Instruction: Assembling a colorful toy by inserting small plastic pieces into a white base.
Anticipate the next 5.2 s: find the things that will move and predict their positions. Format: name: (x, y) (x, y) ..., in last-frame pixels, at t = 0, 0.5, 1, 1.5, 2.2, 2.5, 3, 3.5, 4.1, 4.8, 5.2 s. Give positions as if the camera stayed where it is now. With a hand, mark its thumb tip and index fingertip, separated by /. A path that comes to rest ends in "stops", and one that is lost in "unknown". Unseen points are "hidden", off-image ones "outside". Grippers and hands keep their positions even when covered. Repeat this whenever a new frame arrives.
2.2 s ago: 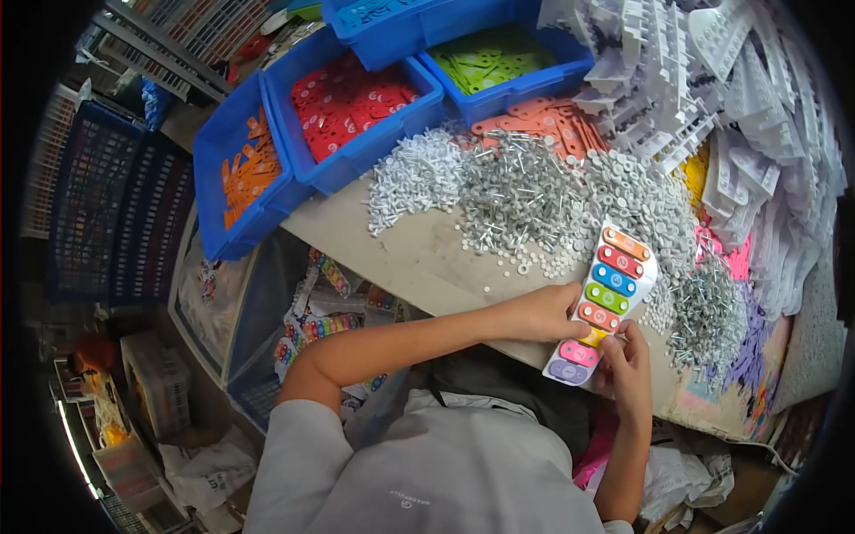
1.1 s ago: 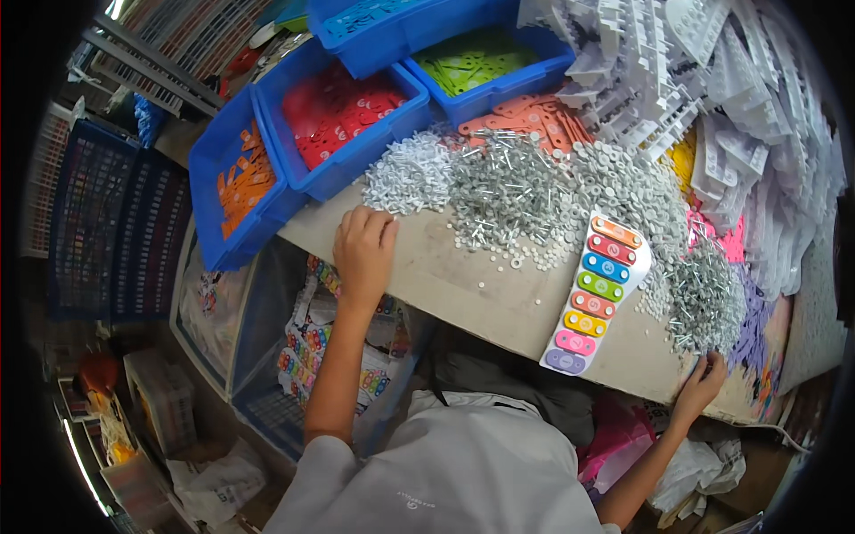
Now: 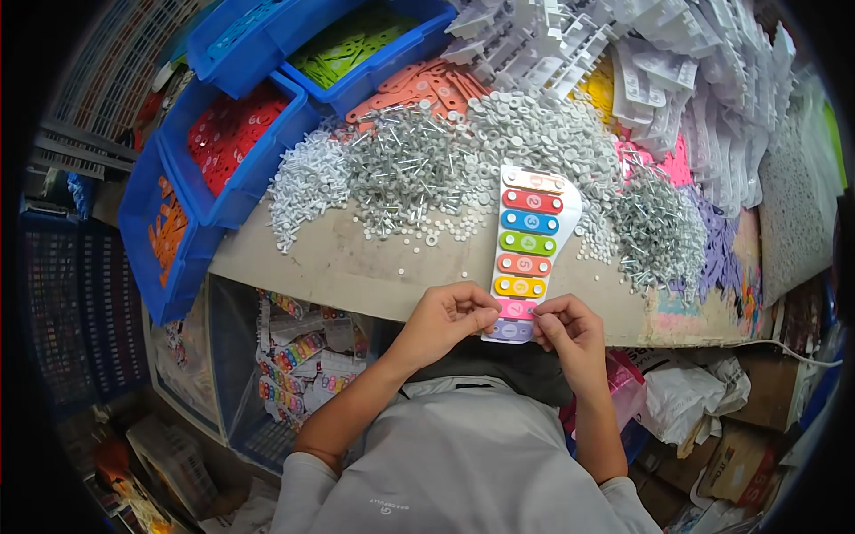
colorful toy xylophone: (528, 254) (525, 254) (528, 255) (526, 253) (530, 253) (530, 253) (530, 253) (530, 253) (524, 251) (542, 247) (315, 345)
left hand: (495, 313)/(499, 309) (494, 312)/(496, 310) (503, 309)/(482, 281) (507, 305)/(507, 264) (310, 237)/(307, 234) (309, 219)/(305, 215) (300, 217)/(295, 215) (479, 330)/(484, 320) (497, 328)/(488, 297) (516, 325)/(508, 308) (384, 373)/(344, 327)
right hand: (542, 314)/(537, 312) (532, 310)/(538, 311) (530, 311)/(533, 316) (521, 307)/(519, 311) (571, 245)/(575, 237) (576, 258)/(579, 264) (583, 298)/(581, 308) (538, 335)/(540, 343) (532, 327)/(542, 312) (536, 325)/(536, 305) (436, 397)/(419, 381)

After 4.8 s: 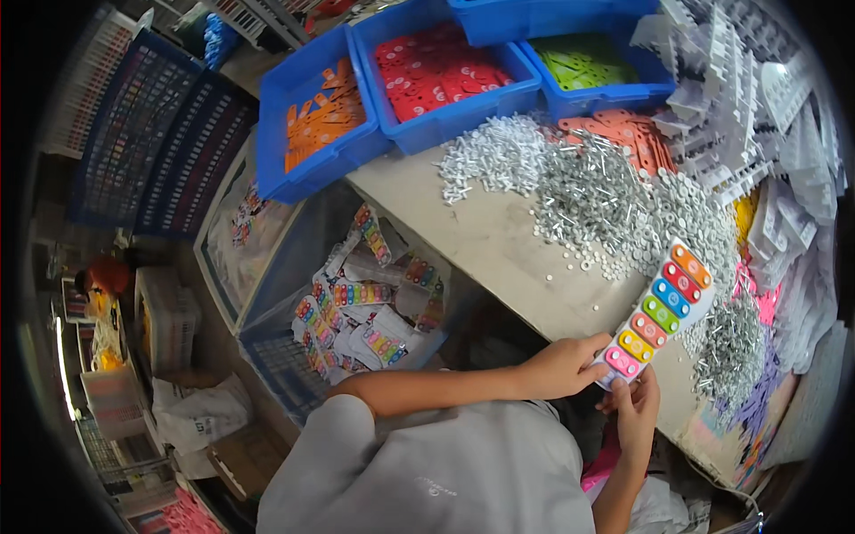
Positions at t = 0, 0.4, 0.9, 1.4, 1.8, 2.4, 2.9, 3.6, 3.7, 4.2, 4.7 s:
colorful toy xylophone: (656, 318) (436, 300) (401, 289) (362, 228) hidden hidden hidden hidden hidden hidden hidden
white plastic xylophone base: hidden hidden hidden hidden hidden (752, 175) (758, 199) (762, 281) (705, 305) (649, 311) (652, 313)
left hand: (603, 372)/(602, 354) (488, 358)/(464, 298) (398, 288)/(407, 289) (377, 246)/(380, 245) (550, 327)/(557, 328) (585, 311)/(593, 306) (586, 312)/(595, 308) (580, 315)/(585, 293) (593, 330)/(600, 298) (608, 335)/(620, 306) (593, 249)/(602, 238)
right hand: (615, 379)/(620, 363) (511, 400)/(511, 379) (527, 380)/(528, 364) (527, 376)/(531, 361) (637, 324)/(644, 322) (721, 183)/(724, 185) (754, 218)/(754, 218) (735, 332)/(735, 330) (680, 369)/(679, 366) (684, 366)/(691, 356) (695, 352)/(700, 350)

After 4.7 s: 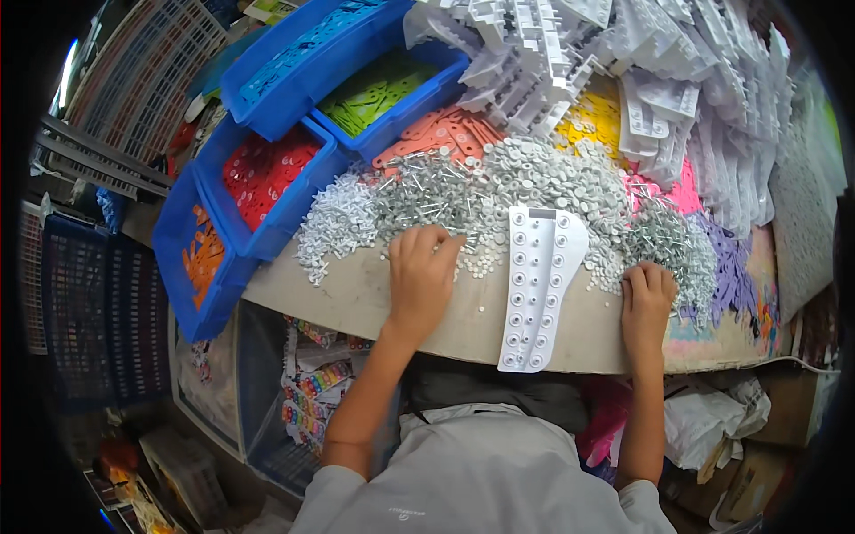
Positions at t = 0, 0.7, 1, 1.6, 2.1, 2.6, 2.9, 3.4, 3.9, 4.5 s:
white plastic xylophone base: (538, 284) (538, 284) (538, 284) (538, 284) (538, 284) (538, 284) (538, 284) (531, 282) (668, 230) (704, 191)
left hand: (456, 256)/(458, 242) (474, 247)/(476, 236) (518, 231)/(515, 220) (543, 214)/(536, 209) (497, 262)/(497, 257) (456, 309)/(467, 309) (461, 305)/(470, 305) (461, 306)/(471, 306) (462, 306)/(471, 300) (459, 303)/(463, 296)
right hand: (627, 282)/(630, 278) (630, 277)/(631, 271) (621, 279)/(624, 272) (605, 268)/(607, 262) (592, 307)/(585, 301) (590, 296)/(582, 298) (601, 293)/(587, 296) (549, 300)/(551, 308) (634, 283)/(638, 276) (664, 225)/(662, 224)

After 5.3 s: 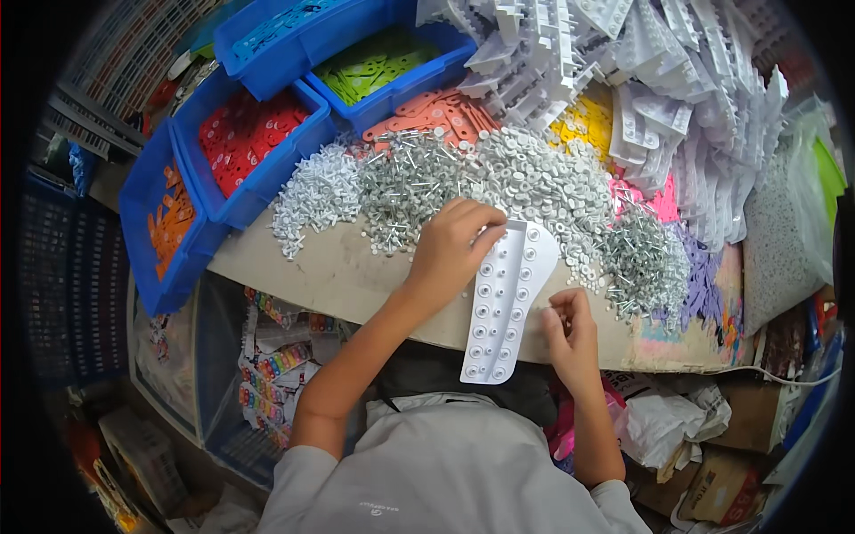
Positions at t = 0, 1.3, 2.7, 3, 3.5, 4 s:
left hand: (493, 232)/(491, 223) (492, 299)/(482, 259) (508, 263)/(507, 251) (512, 263)/(509, 254) (509, 266)/(511, 260) (468, 231)/(465, 225)
right hand: (541, 311)/(543, 309) (520, 248)/(525, 248) (590, 280)/(587, 272) (530, 291)/(531, 275) (516, 293)/(523, 278) (515, 295)/(521, 288)

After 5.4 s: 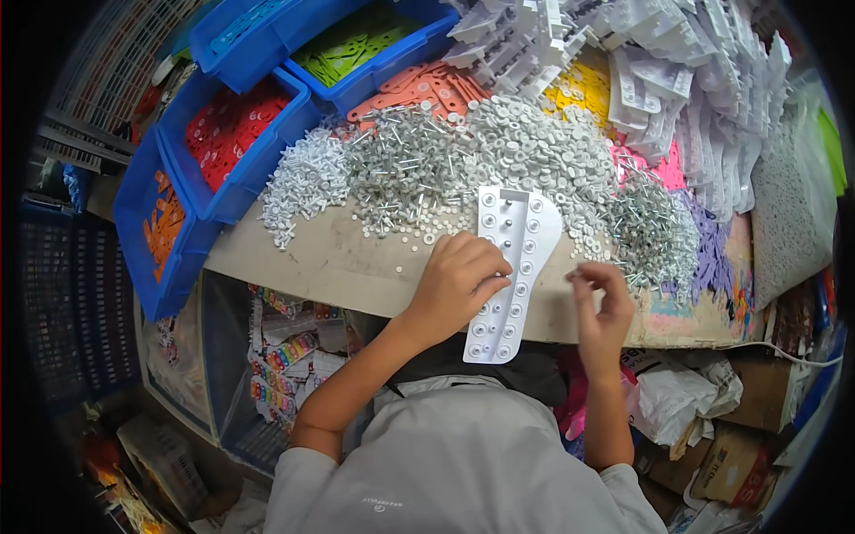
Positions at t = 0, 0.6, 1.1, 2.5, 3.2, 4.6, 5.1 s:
left hand: (503, 284)/(501, 276) (429, 235)/(425, 230) (437, 214)/(425, 210) (488, 331)/(485, 326) (486, 367)/(486, 329) (500, 185)/(496, 179) (508, 188)/(502, 180)
right hand: (578, 280)/(582, 272) (509, 313)/(512, 308) (582, 295)/(584, 285) (514, 333)/(508, 326) (515, 322)/(509, 317) (553, 194)/(556, 191) (551, 194)/(555, 193)

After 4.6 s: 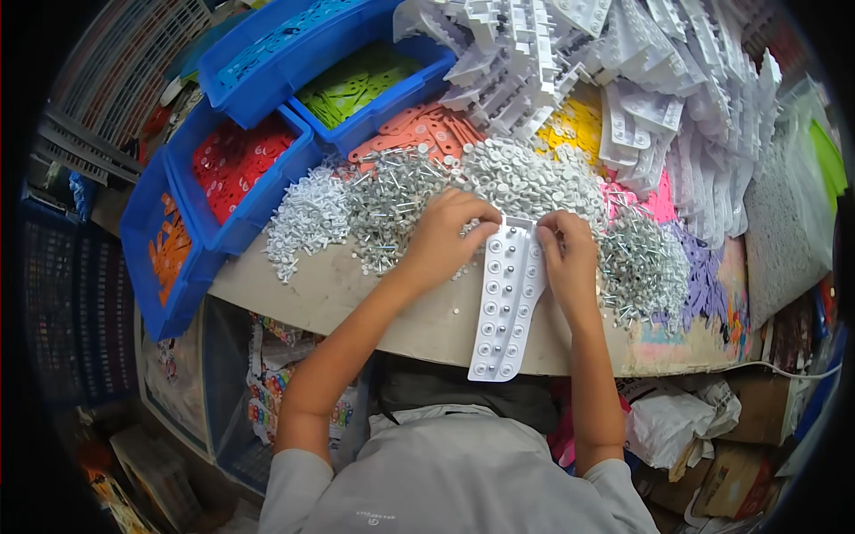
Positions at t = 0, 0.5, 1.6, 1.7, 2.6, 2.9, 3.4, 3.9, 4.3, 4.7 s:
left hand: (491, 225)/(488, 219) (499, 227)/(494, 220) (461, 203)/(460, 197) (469, 218)/(468, 212) (491, 246)/(489, 241) (499, 241)/(493, 237) (500, 242)/(493, 237) (465, 215)/(461, 210) (472, 221)/(472, 214) (472, 228)/(471, 220)
right hand: (543, 232)/(547, 229) (541, 232)/(545, 230) (540, 231)/(544, 229) (542, 232)/(546, 229) (587, 281)/(592, 274) (542, 255)/(543, 248) (543, 250)/(547, 246) (543, 257)/(546, 248) (604, 286)/(607, 283) (580, 281)/(585, 278)

